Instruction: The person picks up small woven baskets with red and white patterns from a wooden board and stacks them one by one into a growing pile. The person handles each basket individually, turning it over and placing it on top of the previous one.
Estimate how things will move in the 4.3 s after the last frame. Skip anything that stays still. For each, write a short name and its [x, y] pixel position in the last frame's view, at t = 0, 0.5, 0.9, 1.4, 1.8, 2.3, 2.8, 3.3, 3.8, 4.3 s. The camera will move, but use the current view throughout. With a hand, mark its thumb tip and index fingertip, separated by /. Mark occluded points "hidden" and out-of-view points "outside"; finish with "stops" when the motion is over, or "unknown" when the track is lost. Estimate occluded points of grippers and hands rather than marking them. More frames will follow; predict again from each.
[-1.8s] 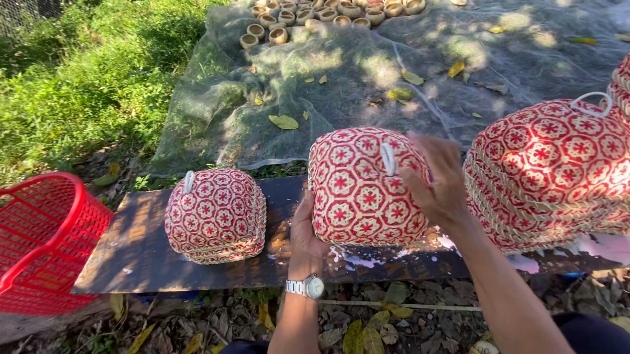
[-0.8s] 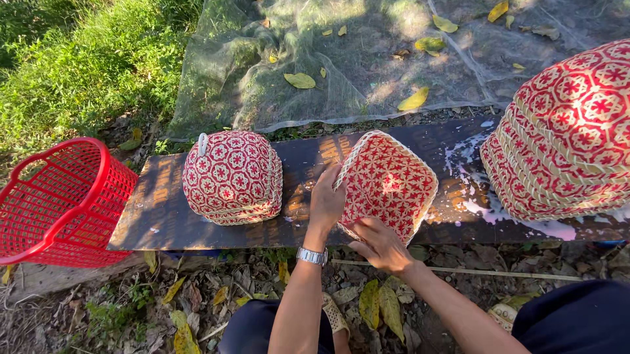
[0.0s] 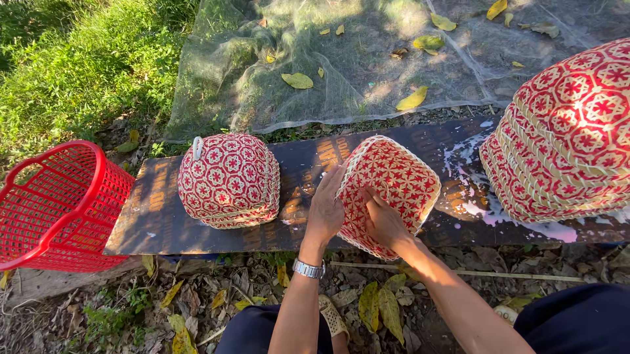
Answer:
red and white woven basket: [388, 195] [387, 190] [386, 190] [385, 189] [375, 172] [371, 150] [362, 147] [168, 120] [172, 150] [182, 154]
left hand: [335, 204]/[342, 165] [334, 200]/[344, 162] [335, 200]/[350, 164] [330, 199]/[340, 159] [318, 187]/[317, 151] [290, 171]/[285, 163] [312, 173]/[307, 154] [139, 144]/[123, 142] [143, 171]/[146, 169] [157, 175]/[160, 174]
right hand: [371, 217]/[365, 189] [363, 209]/[358, 180] [364, 210]/[358, 183] [372, 196]/[363, 171] [356, 189]/[356, 170] [426, 149]/[420, 139] [439, 143]/[417, 129] [229, 104]/[229, 102] [207, 138]/[228, 142] [215, 145]/[237, 133]

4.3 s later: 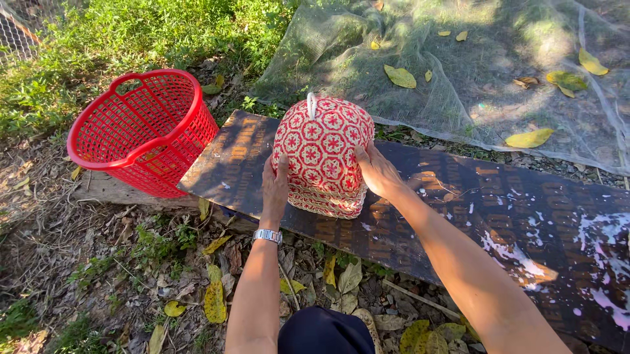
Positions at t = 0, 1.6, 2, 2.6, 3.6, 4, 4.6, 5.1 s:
red and white woven basket: [323, 146] [350, 166] stops
red and white woven basket: hidden outside outside [544, 212] [484, 250] [485, 262] [515, 254] [536, 228]
left hand: [283, 157]/[275, 151] outside/[624, 278] outside [446, 224]/[463, 212] [422, 242]/[437, 224] [430, 254]/[434, 231] [452, 228]/[466, 207] [505, 174]/[488, 154]
right hand: [355, 144]/[370, 134] outside unknown

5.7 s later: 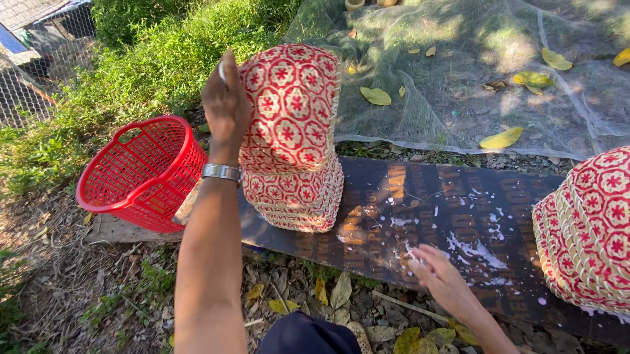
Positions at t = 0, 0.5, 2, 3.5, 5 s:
red and white woven basket: [285, 108] [269, 127] [297, 188] stops
red and white woven basket: [596, 216] [596, 216] outside [425, 236] [432, 254]
left hand: [229, 57]/[238, 70] [237, 70]/[239, 86] [527, 233]/[528, 222] [370, 230]/[389, 222] [372, 245]/[392, 226]
right hand: [417, 261]/[414, 250] [436, 279]/[437, 277] outside [413, 288]/[403, 251] [408, 273]/[405, 243]

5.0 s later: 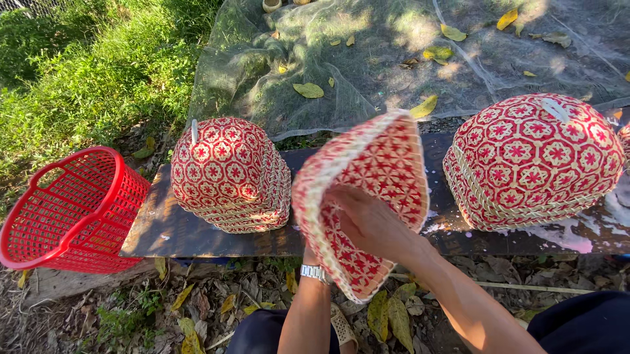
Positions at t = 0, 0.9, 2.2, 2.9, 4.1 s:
red and white woven basket: [362, 202] [189, 102] [215, 144] [209, 155] [209, 155]
red and white woven basket: [537, 155] [537, 155] [537, 155] [537, 155] [479, 132]
left hand: [314, 209]/[329, 190] [125, 44]/[141, 79] [178, 97]/[182, 118] [365, 152]/[356, 124] [377, 169]/[407, 156]
right hand: [338, 216]/[332, 193] [415, 211]/[407, 208] [390, 227]/[384, 224] [554, 95]/[562, 102] [523, 73]/[527, 85]

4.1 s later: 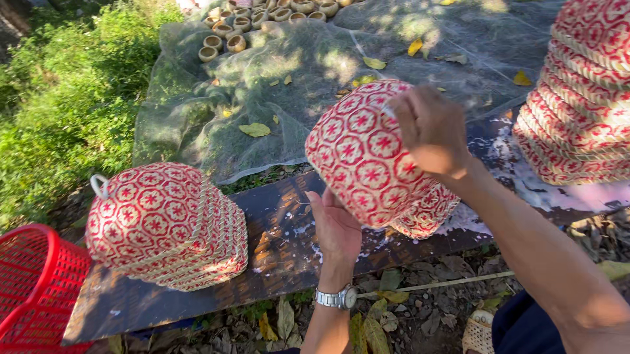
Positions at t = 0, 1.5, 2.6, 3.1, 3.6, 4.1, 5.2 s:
red and white woven basket: [374, 152] [291, 221] [301, 229] [295, 202] [195, 127] [120, 179] [123, 201]
left hand: [314, 195]/[340, 179] [255, 245]/[263, 222] [263, 257]/[270, 237] [237, 227]/[248, 207] [92, 109]/[98, 101] [53, 127]/[68, 152] [294, 178]/[283, 159]
right hand: [399, 101]/[407, 108] [295, 264]/[284, 230] [284, 266]/[253, 231] [309, 213]/[292, 210] [343, 221]/[333, 212] [347, 246]/[344, 241] [423, 137]/[444, 123]

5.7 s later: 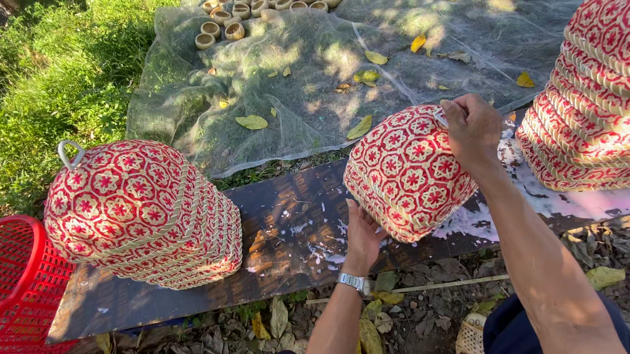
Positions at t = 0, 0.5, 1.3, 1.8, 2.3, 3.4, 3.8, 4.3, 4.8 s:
red and white woven basket: [413, 169] [475, 143] [472, 203] stops
red and white woven basket: hidden [349, 203] [362, 203] [376, 192] [329, 187] [320, 182] [332, 192] [363, 180] [447, 81]
red and white woven basket: hidden hidden hidden hidden hidden [297, 197] [306, 206] [312, 223] [266, 220]
left hand: [351, 203]/[365, 199] [303, 217]/[320, 208] [297, 205]/[317, 208] [307, 192]/[324, 198] [291, 189]/[297, 185] [312, 194]/[311, 192] [286, 186]/[294, 181] [263, 216]/[280, 212] [206, 223]/[222, 210]
right hand: [443, 106]/[454, 114] [540, 94]/[539, 107] [360, 160]/[365, 162] [366, 144]/[372, 145] [346, 168]/[352, 135] [330, 189]/[332, 164] [322, 204]/[327, 170] [368, 163]/[383, 130] [488, 96]/[482, 71]

